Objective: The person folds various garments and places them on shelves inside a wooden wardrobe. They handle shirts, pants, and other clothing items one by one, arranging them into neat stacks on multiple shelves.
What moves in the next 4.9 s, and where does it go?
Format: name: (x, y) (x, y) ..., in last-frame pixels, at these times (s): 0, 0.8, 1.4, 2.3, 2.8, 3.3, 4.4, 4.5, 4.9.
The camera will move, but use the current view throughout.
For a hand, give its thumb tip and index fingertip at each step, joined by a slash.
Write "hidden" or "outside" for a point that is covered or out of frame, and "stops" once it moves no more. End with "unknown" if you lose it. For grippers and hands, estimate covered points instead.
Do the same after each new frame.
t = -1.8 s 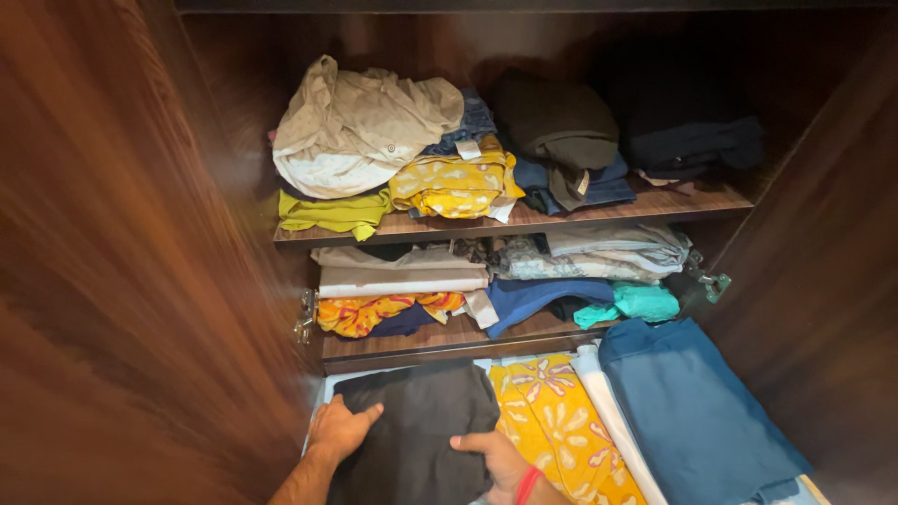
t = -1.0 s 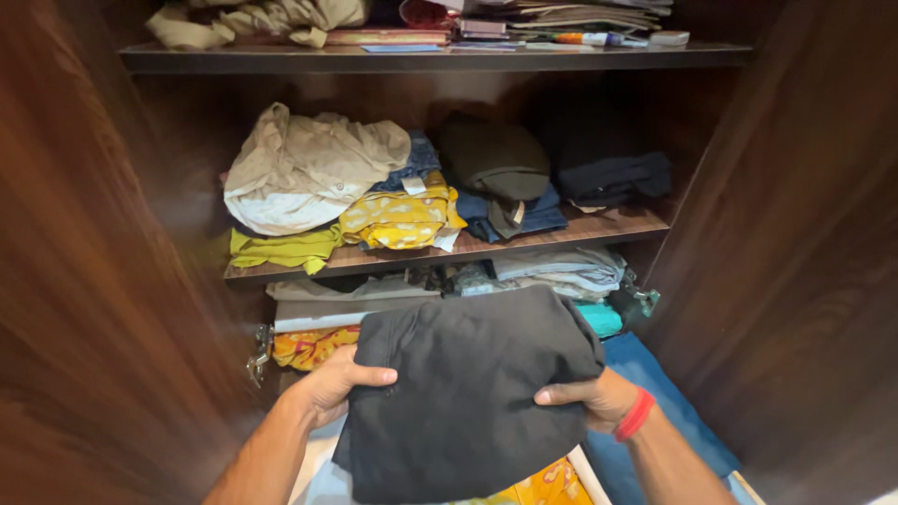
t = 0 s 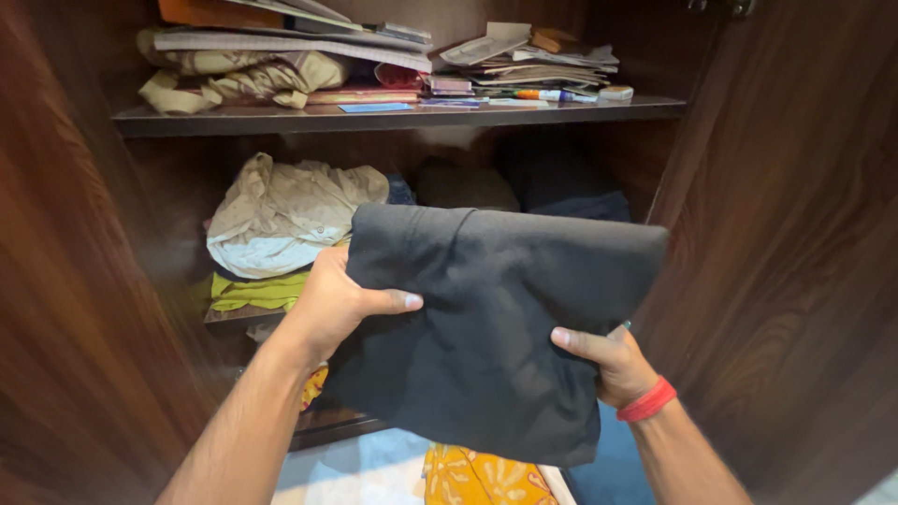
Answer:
folded black garment: (484, 330) (522, 317) (522, 193) (513, 194) (528, 198) (534, 177) stops
left hand: (415, 305)/(418, 260) (446, 326)/(457, 303) (462, 152)/(462, 166) (507, 152)/(494, 144) (521, 166)/(499, 143) (485, 308)/(464, 253) outside outside (463, 496)/(469, 479)
right hand: (563, 338)/(547, 293) (612, 274)/(581, 268) (591, 152)/(591, 154) (512, 151)/(509, 142) (521, 173)/(532, 146) (528, 321)/(547, 285) outside outside/(495, 490) outside/(511, 481)

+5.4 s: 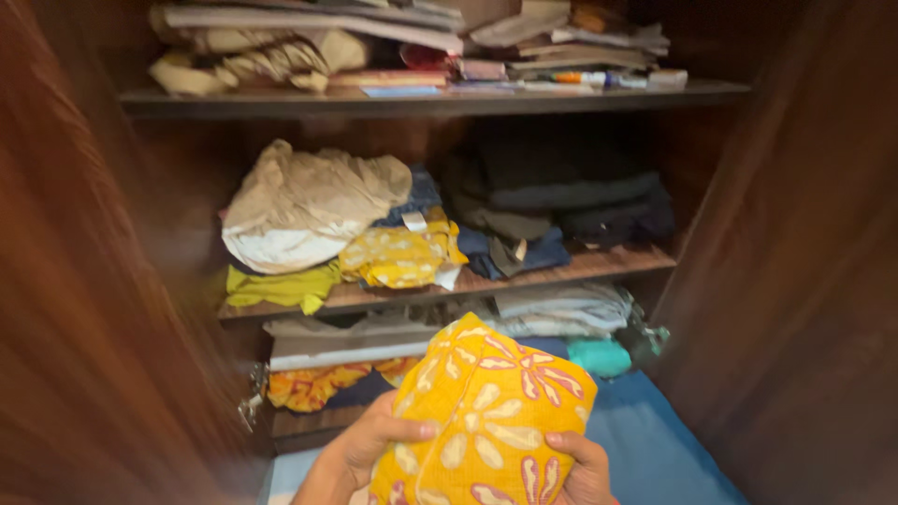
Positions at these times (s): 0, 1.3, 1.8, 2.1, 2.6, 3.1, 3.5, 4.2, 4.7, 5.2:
yellow floral garment: (484, 421) (385, 166) (384, 186) (370, 202) (376, 176) (357, 175) stops
folded teal blue garment: (652, 449) (652, 449) (652, 449) (652, 449) (652, 449) (652, 449) (652, 449) (651, 456) (643, 468) (631, 445)
left hand: (433, 427)/(457, 394) (341, 151)/(331, 116) (372, 174)/(380, 175) (373, 183)/(375, 173) (381, 199)/(352, 161) (379, 332)/(339, 274) (386, 456)/(385, 387) (634, 492)/(587, 480) (621, 480)/(597, 480) (593, 447)/(573, 442)
right hand: (552, 440)/(498, 394) (389, 166)/(374, 169) (363, 157)/(366, 153) (363, 165)/(366, 157) (378, 219)/(392, 181) (416, 350)/(420, 287) (586, 456)/(579, 389) (673, 475)/(705, 454) (656, 477)/(656, 487) (656, 445)/(620, 445)

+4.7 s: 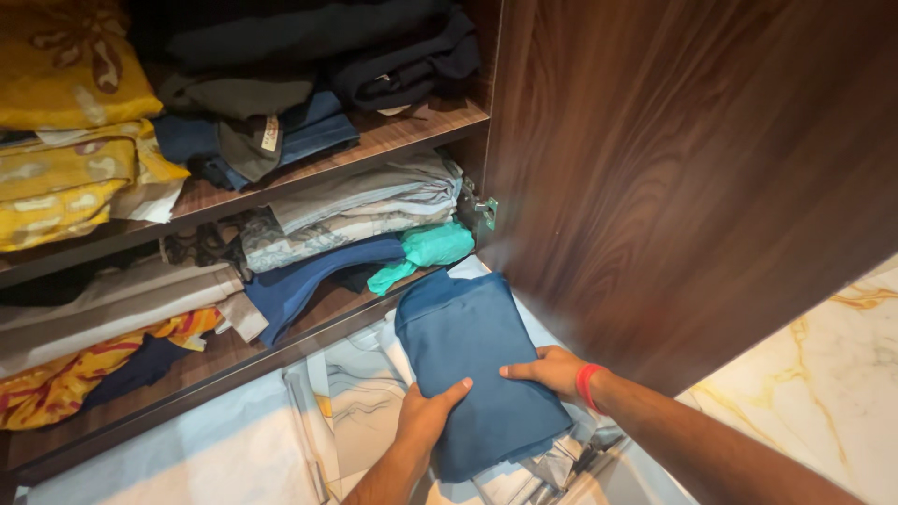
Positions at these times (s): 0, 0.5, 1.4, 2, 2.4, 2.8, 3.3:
folded teal blue garment: (477, 372) (450, 365) (227, 270) outside outside outside outside
left hand: (465, 382)/(450, 383) (426, 366)/(415, 358) (15, 260)/(198, 264) outside outside outside outside
right hand: (499, 368)/(506, 370) (484, 349)/(458, 351) (346, 209)/(279, 213) outside outside outside outside

